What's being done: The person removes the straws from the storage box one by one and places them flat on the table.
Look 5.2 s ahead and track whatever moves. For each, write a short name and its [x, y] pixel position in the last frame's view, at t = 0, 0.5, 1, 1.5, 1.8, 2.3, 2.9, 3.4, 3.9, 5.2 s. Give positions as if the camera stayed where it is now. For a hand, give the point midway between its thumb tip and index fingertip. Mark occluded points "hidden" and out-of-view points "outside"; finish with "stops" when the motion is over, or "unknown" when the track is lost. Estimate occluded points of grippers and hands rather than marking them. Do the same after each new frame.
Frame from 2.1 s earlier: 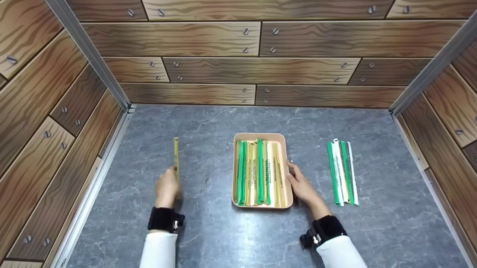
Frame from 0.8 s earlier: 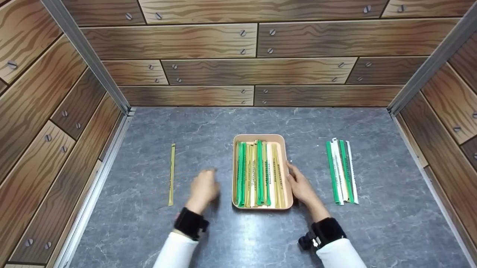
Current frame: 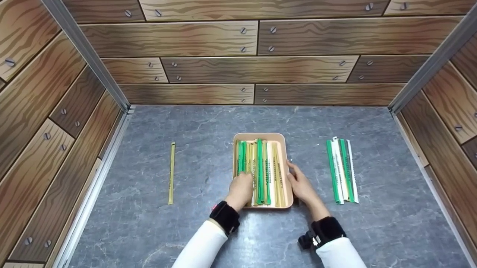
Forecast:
yellow paper-wrapped straw: [250, 173] [250, 172] [235, 162] [193, 169] [181, 172] [169, 172] stops
left hand: [256, 186] [255, 187] [240, 172] [199, 177] [189, 178] [181, 181] [191, 175] [247, 182] [260, 184] [255, 188]

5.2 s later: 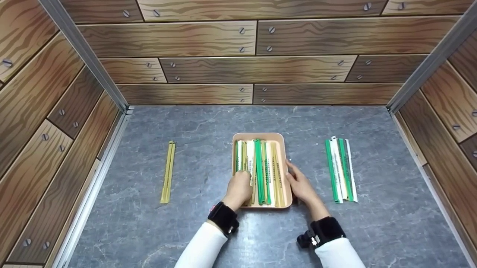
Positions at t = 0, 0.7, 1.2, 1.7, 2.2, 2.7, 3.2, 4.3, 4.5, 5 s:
yellow paper-wrapped straw: [244, 171] [237, 156] [201, 157] [175, 164] [175, 172] stops
left hand: [255, 187] [241, 172] [207, 170] [181, 176] [182, 179] [181, 180] [183, 179] [256, 185] stops

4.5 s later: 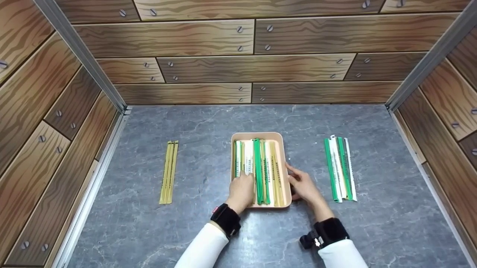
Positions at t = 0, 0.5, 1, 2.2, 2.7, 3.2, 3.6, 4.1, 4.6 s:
white paper-wrapped straw: [250, 171] [249, 170] [249, 168] [192, 156] [171, 167] [173, 171] stops
left hand: [256, 186] [257, 186] [257, 184] [198, 172] [179, 180] [180, 182] [182, 180] [239, 173] [259, 185]

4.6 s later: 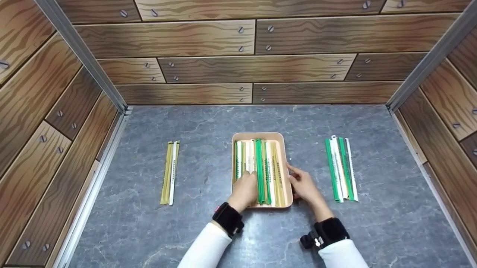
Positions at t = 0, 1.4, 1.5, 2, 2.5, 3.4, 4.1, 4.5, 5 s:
white paper-wrapped straw: hidden [251, 171] [250, 170] [225, 165] [188, 169] [175, 172] stops
left hand: [260, 185] [256, 185] [254, 182] [230, 177] [193, 182] [185, 180] [217, 177] [252, 176] [259, 181]

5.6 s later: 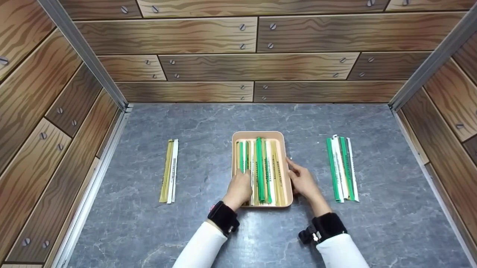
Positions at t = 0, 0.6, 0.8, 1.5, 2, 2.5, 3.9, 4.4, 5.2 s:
white paper-wrapped straw: [245, 172] [245, 172] [246, 171] [239, 156] [185, 156] [159, 168] [163, 171] stops
left hand: [254, 183] [256, 182] [255, 182] [244, 172] [192, 170] [167, 178] [251, 181] stops

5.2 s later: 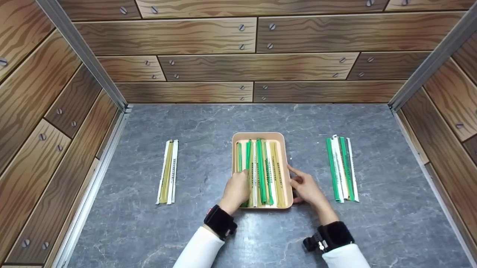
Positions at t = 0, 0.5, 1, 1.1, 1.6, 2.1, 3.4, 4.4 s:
green paper-wrapped straw: [247, 170] [221, 159] [181, 165] [175, 166] [167, 171] stops
left hand: [253, 182] [225, 174] [188, 179] [181, 179] [173, 181] [176, 178] [254, 189] [252, 184]

